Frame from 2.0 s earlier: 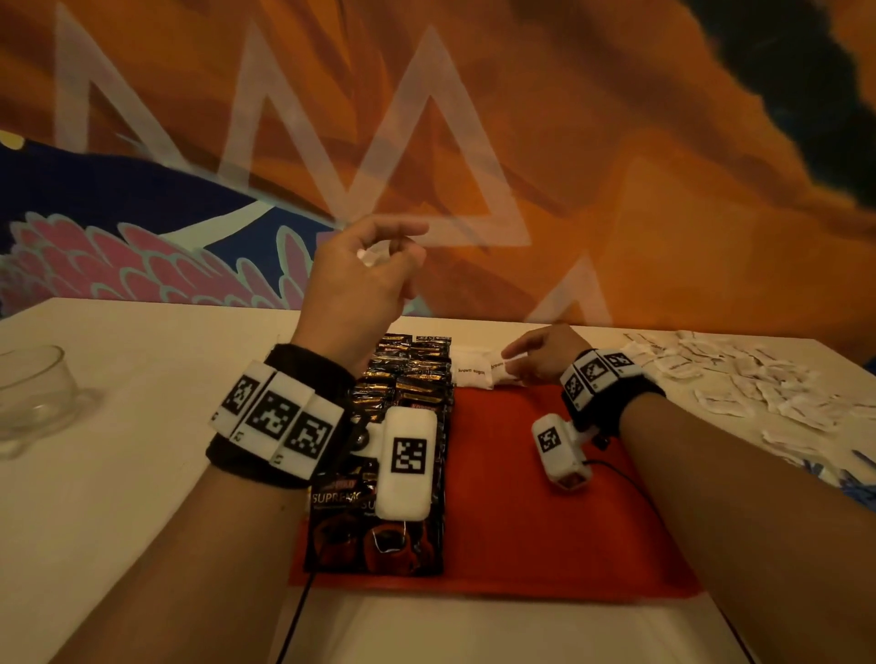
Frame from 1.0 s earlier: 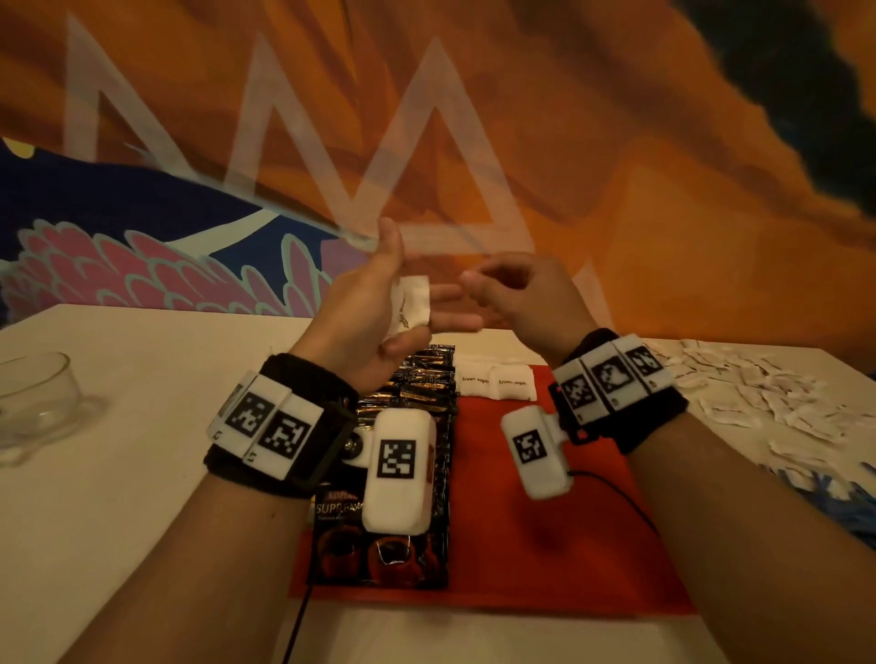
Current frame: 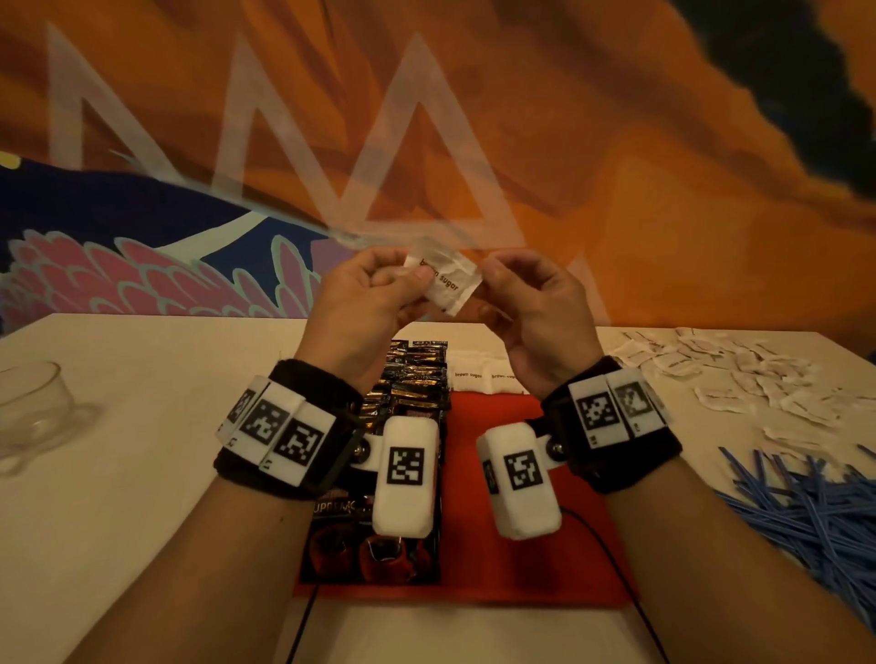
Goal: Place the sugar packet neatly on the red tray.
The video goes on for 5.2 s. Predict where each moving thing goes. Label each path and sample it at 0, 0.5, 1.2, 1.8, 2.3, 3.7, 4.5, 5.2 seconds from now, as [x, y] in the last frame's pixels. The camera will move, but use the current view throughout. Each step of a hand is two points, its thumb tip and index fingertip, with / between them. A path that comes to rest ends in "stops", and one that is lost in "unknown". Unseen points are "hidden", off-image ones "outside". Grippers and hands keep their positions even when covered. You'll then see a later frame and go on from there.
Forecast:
white sugar packet: [446, 279] [465, 273] [481, 363] [465, 388] [460, 390] [470, 382] stops
bunch of white sugar packets: hidden hidden hidden hidden hidden [631, 359] [565, 302] [402, 305]
left hand: [426, 269]/[418, 254] [447, 274]/[458, 240] [404, 255]/[406, 216] [391, 242]/[391, 205] [392, 242]/[392, 205] [477, 277]/[472, 248] [452, 256]/[465, 277] [403, 254]/[433, 264]
right hand: [478, 265]/[488, 259] [482, 269]/[483, 262] [495, 364]/[489, 353] [471, 385]/[465, 374] [471, 381]/[458, 378] [640, 379]/[632, 356] [560, 302]/[563, 295] [408, 326]/[392, 276]

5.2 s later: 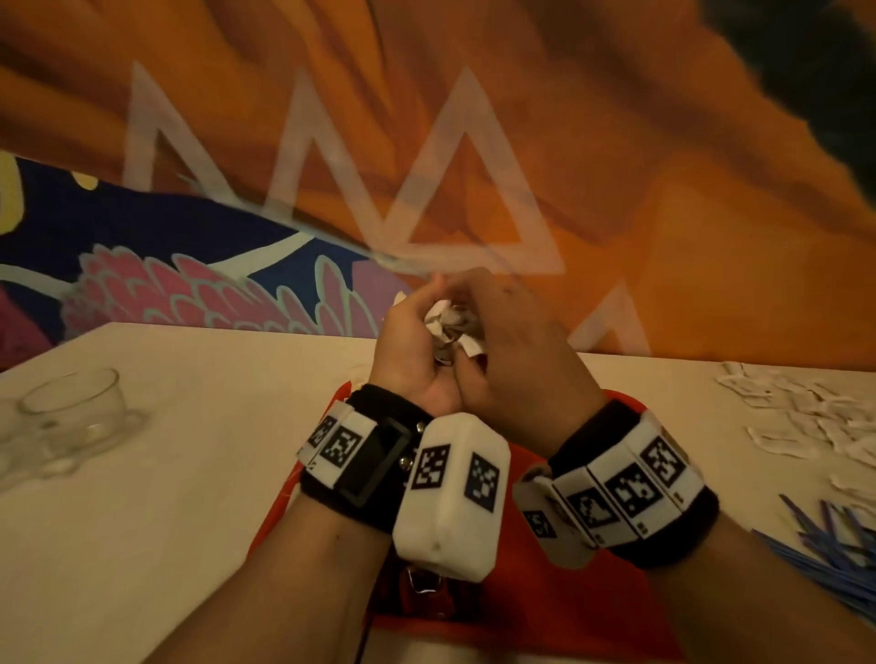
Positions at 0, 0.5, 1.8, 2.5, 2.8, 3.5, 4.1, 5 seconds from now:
bunch of white sugar packets: [450, 329] [442, 319] [463, 313] [442, 315] [436, 316] [432, 316] [436, 317] [442, 314]
white sugar packet: hidden [505, 313] [528, 324] [515, 327] [525, 365] [548, 414] [550, 419] [559, 416]
left hand: [452, 278]/[483, 289] [432, 262]/[450, 277] [511, 324]/[507, 314] [488, 303]/[489, 308] [476, 295]/[478, 307] [471, 290]/[473, 302] [475, 292]/[477, 305] [467, 287]/[477, 293]
right hand: [457, 350]/[443, 300] [489, 303]/[508, 307] [540, 292]/[535, 307] [522, 321]/[528, 281] [533, 358]/[537, 353] [544, 407]/[562, 399] [529, 415]/[524, 395] [507, 326]/[519, 324]

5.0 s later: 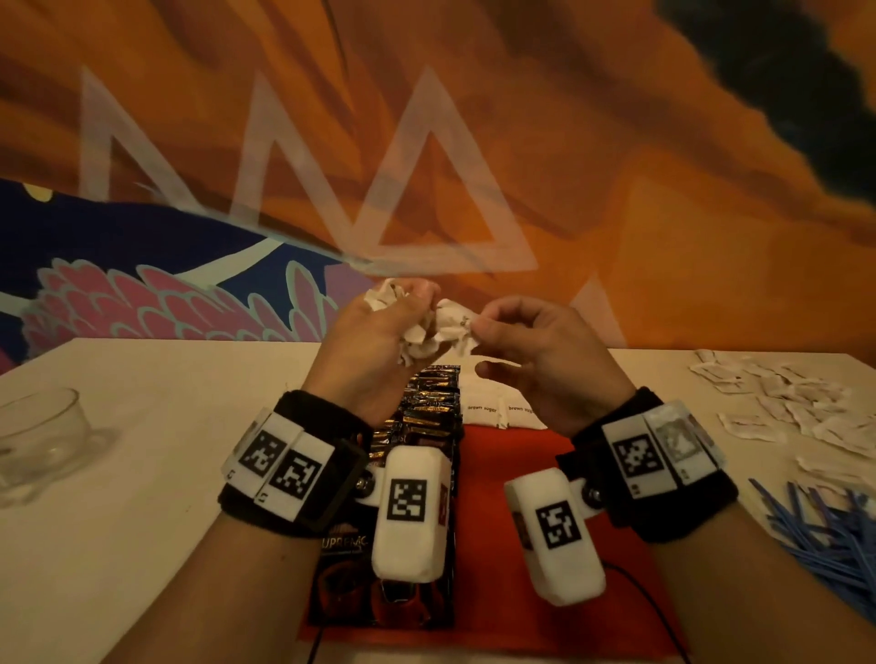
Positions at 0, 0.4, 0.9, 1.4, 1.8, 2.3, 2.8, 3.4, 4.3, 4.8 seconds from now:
bunch of white sugar packets: [405, 318] [426, 324] [399, 312] [411, 311] [399, 308] [374, 298] [358, 294] [367, 298] [413, 358] [391, 311]
white sugar packet: [454, 326] [478, 346] [470, 296] [484, 310] [465, 325] [500, 399] [481, 419] stops
left hand: [430, 290]/[440, 295] [477, 328]/[475, 329] [442, 295]/[437, 301] [455, 308]/[458, 306] [441, 287]/[438, 307] [408, 272]/[411, 296] [394, 269]/[399, 291] [401, 266]/[407, 298] [402, 254]/[463, 340] [438, 296]/[434, 307]
right hand: [471, 328]/[482, 325] [481, 330]/[493, 314] [492, 303]/[499, 295] [512, 281]/[480, 295] [475, 328]/[482, 330] [505, 396]/[517, 394] [483, 410]/[509, 397] [470, 411]/[465, 398] [442, 326]/[445, 324] [455, 339]/[469, 303]

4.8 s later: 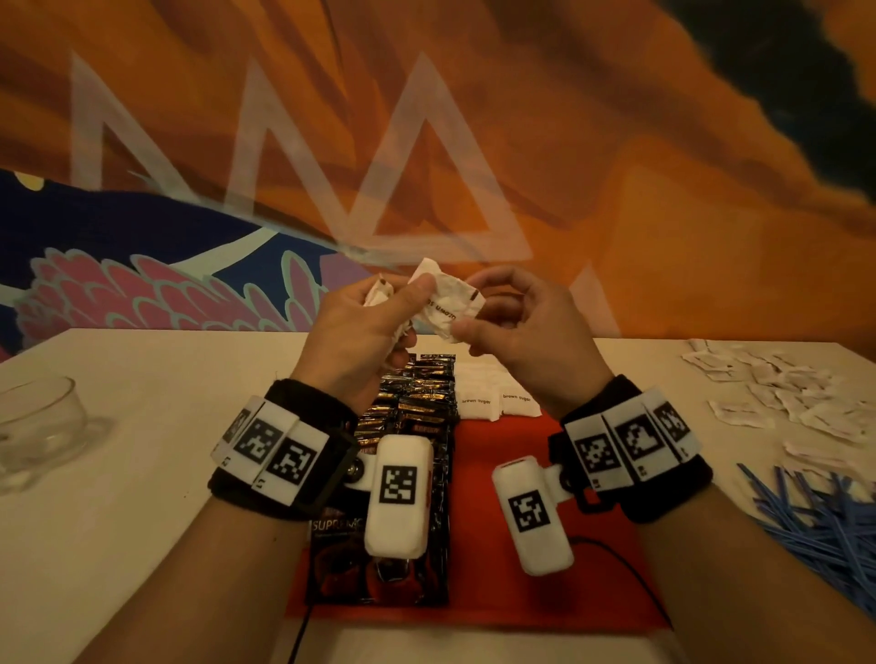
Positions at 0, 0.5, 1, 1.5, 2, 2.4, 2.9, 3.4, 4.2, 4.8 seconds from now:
bunch of white sugar packets: [385, 297] [399, 302] [411, 310] [395, 303] [382, 293] [381, 292] [384, 293] [405, 331] [399, 351] [401, 309]
white sugar packet: [445, 297] [477, 297] [466, 301] [465, 316] [505, 383] [519, 404] stops
left hand: [432, 282]/[427, 294] [457, 299]/[447, 308] [466, 314]/[461, 314] [446, 291]/[443, 306] [423, 279]/[428, 300] [419, 280]/[424, 301] [423, 284]/[428, 302] [395, 248]/[428, 311] [406, 255]/[422, 316] [447, 299]/[447, 300]
right hand: [448, 326]/[463, 290] [464, 299]/[471, 299] [482, 284]/[487, 286] [479, 316]/[483, 310] [511, 381]/[522, 373] [520, 404]/[533, 401] [509, 415]/[496, 401] [436, 321]/[441, 305] [456, 299]/[456, 295] [459, 310]/[463, 293]

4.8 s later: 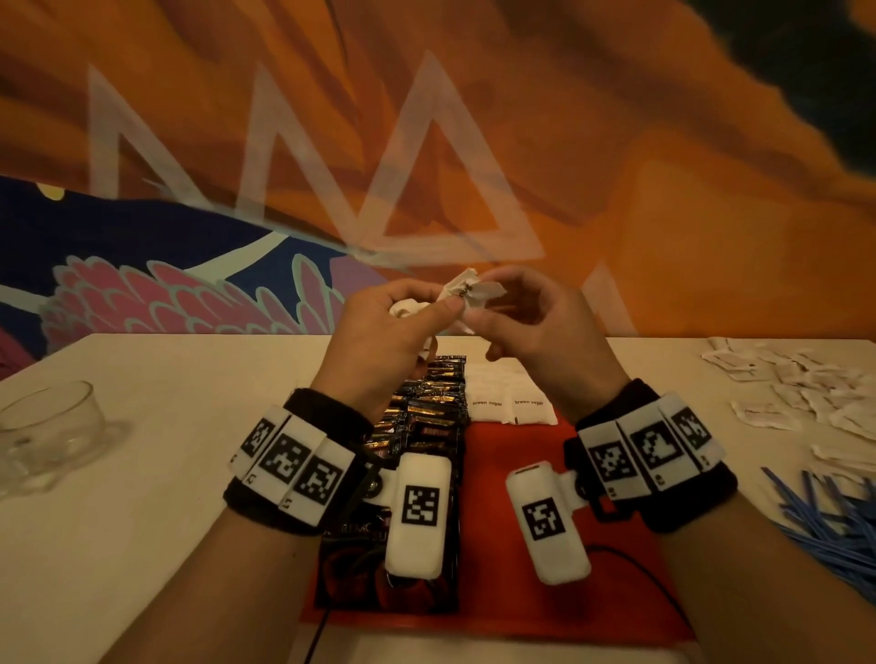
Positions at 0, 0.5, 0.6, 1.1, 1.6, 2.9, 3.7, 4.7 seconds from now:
bunch of white sugar packets: [408, 311] [413, 313] [403, 307] [415, 310] [417, 315] [384, 297] [403, 329] [393, 303]
white sugar packet: [469, 290] [469, 318] [458, 315] [489, 305] [481, 323] [487, 418] stops
left hand: [454, 299]/[454, 301] [462, 300]/[455, 317] [451, 296]/[444, 308] [468, 296]/[465, 308] [465, 310]/[461, 308] [427, 285]/[427, 292] [388, 250]/[422, 300] [439, 284]/[443, 301]
right hand: [467, 311]/[471, 294] [469, 318]/[474, 316] [461, 345]/[476, 325] [489, 305]/[502, 298] [495, 304]/[497, 294] [492, 409]/[514, 391] [431, 292]/[445, 300] [492, 304]/[497, 291]

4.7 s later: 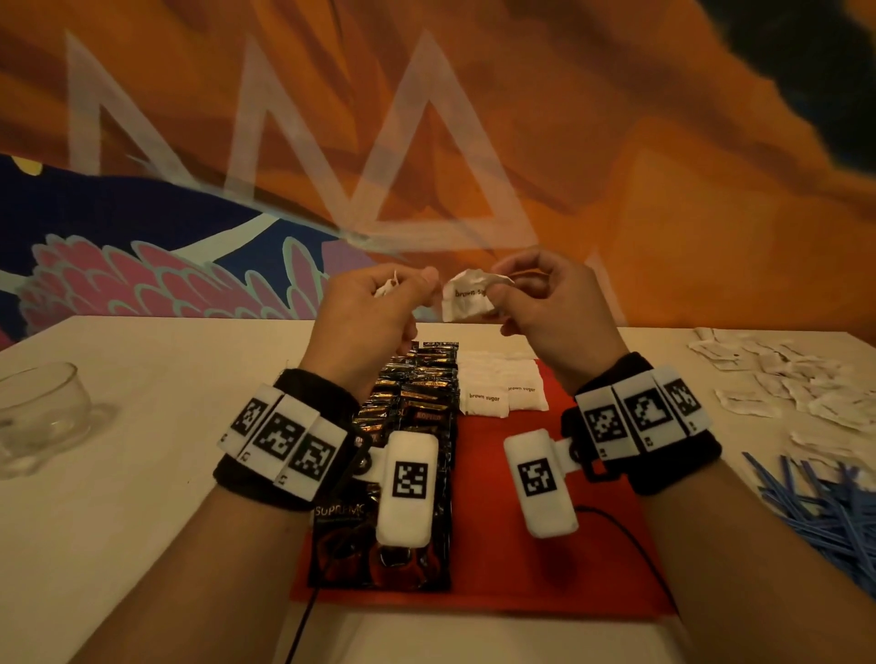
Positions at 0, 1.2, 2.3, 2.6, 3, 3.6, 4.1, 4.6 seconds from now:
white sugar packet: [472, 294] [450, 296] [525, 401] stops
white sugar packet: hidden hidden hidden hidden [399, 296] [453, 296] [449, 294] [456, 302]
left hand: [436, 267]/[438, 285] [425, 262]/[435, 288] [409, 251]/[427, 284] [409, 249]/[427, 287] [389, 217]/[414, 277] [450, 262]/[456, 279] [438, 287]/[436, 272] [448, 288]/[455, 293]
right hand: [487, 289]/[493, 276] [458, 294]/[461, 276] [523, 394]/[542, 378] [513, 407]/[497, 395] [464, 310]/[463, 306] [448, 305]/[448, 273] [461, 297]/[468, 284] [469, 276]/[478, 269]

